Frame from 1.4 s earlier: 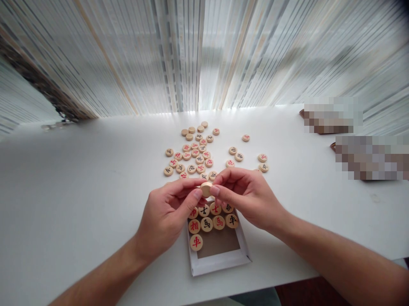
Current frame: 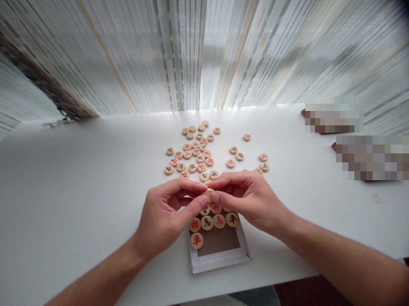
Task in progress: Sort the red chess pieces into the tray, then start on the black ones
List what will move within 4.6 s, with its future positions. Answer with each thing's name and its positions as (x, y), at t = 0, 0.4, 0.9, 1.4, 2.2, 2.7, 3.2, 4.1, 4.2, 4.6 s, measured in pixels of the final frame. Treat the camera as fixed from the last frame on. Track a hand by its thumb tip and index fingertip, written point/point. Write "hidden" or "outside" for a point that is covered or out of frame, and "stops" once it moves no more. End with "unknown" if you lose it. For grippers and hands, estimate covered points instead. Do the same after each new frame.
wooden chess piece with black cannon character: (209, 195) (207, 192) (206, 194) (209, 214) (214, 243) (214, 242) (211, 238) stops
left hand: (212, 201)/(210, 192) (206, 190)/(205, 186) (207, 192)/(216, 187) (189, 176)/(200, 179) (198, 186)/(202, 187) stops
right hand: (207, 206)/(204, 190) (208, 207)/(200, 181) (207, 204)/(197, 187) (207, 224)/(206, 216) (215, 249)/(227, 247) (215, 246)/(224, 249) (214, 244)/(218, 246) (214, 240)/(215, 243) (214, 232)/(216, 235) (213, 228)/(216, 231)

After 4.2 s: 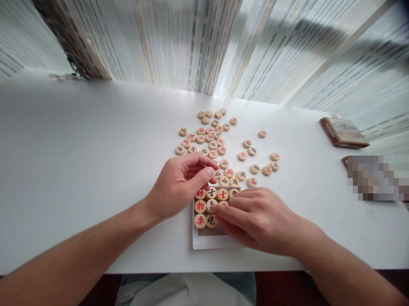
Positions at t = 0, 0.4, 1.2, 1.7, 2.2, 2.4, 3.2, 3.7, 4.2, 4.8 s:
wooden chess piece with black cannon character: (204, 152) (204, 152) (204, 152) (204, 152) (204, 152) (203, 151) (229, 174) (233, 176) stops
left hand: (216, 169)/(218, 171) (216, 169)/(218, 171) (183, 138)/(185, 142) (191, 152)/(192, 156) (204, 152)/(205, 144) (204, 154)/(205, 149) (231, 176)/(229, 167) (228, 182)/(232, 169) (230, 183)/(234, 175) (232, 187)/(233, 169)
right hand: (220, 215)/(218, 218) (218, 211)/(218, 215) (244, 149)/(241, 152) (231, 165)/(223, 160) (231, 165)/(222, 159) (232, 165)/(223, 160) (227, 179)/(222, 178) (225, 181)/(221, 179) (227, 186)/(226, 184) (229, 181)/(222, 174)

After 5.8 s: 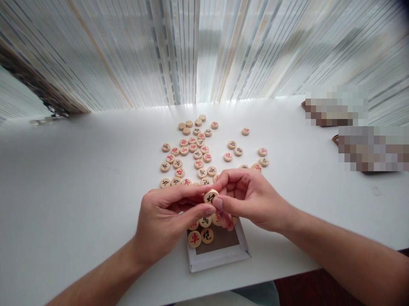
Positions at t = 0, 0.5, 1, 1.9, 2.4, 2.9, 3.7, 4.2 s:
wooden chess piece with black cannon character: (211, 198) (209, 194) (207, 190) (206, 187) (207, 190) (211, 194) (213, 198) (213, 200)
left hand: (216, 212)/(218, 190) (210, 198)/(216, 185) (208, 196)/(206, 183) (211, 196)/(208, 178) (209, 195)/(208, 187) (214, 205)/(214, 185) (213, 211)/(218, 190) (214, 212)/(219, 192)
right hand: (209, 219)/(213, 199) (206, 220)/(212, 195) (209, 200)/(203, 185) (212, 192)/(209, 187) (210, 202)/(210, 195) (207, 197)/(214, 202) (209, 207)/(215, 200) (207, 213)/(217, 203)

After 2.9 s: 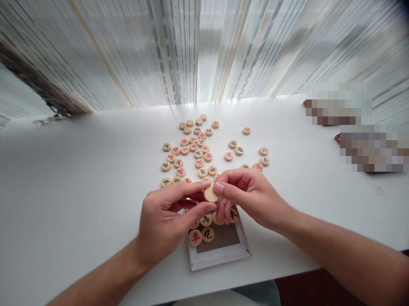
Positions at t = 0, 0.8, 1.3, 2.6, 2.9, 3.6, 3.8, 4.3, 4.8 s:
wooden chess piece with black cannon character: (212, 193) (213, 197) (214, 199) (207, 191) (209, 195) (207, 240) (209, 241) (209, 238) (208, 237)
left hand: (215, 203)/(214, 184) (213, 210)/(218, 189) (214, 210)/(219, 191) (206, 197)/(204, 175) (208, 194)/(206, 176) (180, 180)/(190, 171) (182, 185)/(194, 174) stops
right hand: (207, 196)/(214, 201) (209, 205)/(216, 199) (207, 212)/(218, 202) (206, 201)/(207, 189) (209, 202)/(207, 196) (210, 243)/(210, 241) (210, 245)/(214, 243) (210, 244)/(216, 241) (210, 241)/(217, 241)

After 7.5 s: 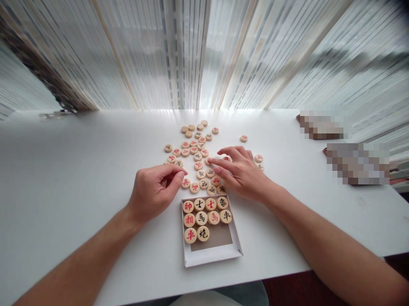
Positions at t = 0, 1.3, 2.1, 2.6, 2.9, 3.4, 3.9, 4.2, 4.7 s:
wooden chess piece with red cannon character: (208, 162) (206, 187) (206, 191) (205, 191) (206, 190) (208, 192) (207, 195) (208, 192) (210, 194)
left hand: (183, 173)/(184, 179) (203, 187)/(204, 184) (210, 198)/(210, 185) (211, 210)/(206, 187) (212, 208)/(207, 186) (211, 202)/(210, 191) (209, 202)/(215, 192) (211, 201)/(210, 186) (210, 203)/(211, 187)
right hand: (215, 169)/(208, 164) (210, 190)/(200, 184) (207, 204)/(206, 183) (208, 197)/(205, 187) (209, 196)/(204, 184) (205, 213)/(208, 192) (205, 205)/(208, 193) (208, 199)/(206, 185) (209, 209)/(207, 191)

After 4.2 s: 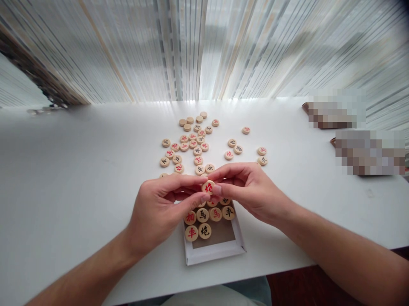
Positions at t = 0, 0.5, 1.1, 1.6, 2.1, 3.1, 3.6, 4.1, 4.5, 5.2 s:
left hand: (212, 198)/(211, 181) (211, 200)/(212, 182) (211, 203)/(215, 187) (210, 203)/(221, 193) (209, 202)/(212, 183) (206, 194)/(208, 179) (207, 192)/(205, 177) (210, 190)/(207, 181) (212, 197)/(209, 181) (206, 188)/(205, 177)
right hand: (208, 197)/(207, 181) (210, 207)/(207, 187) (208, 200)/(211, 193) (206, 213)/(215, 196) (210, 204)/(206, 189) (205, 205)/(206, 181) (209, 206)/(203, 177) (209, 203)/(204, 179) (205, 203)/(203, 183) (206, 213)/(200, 174)

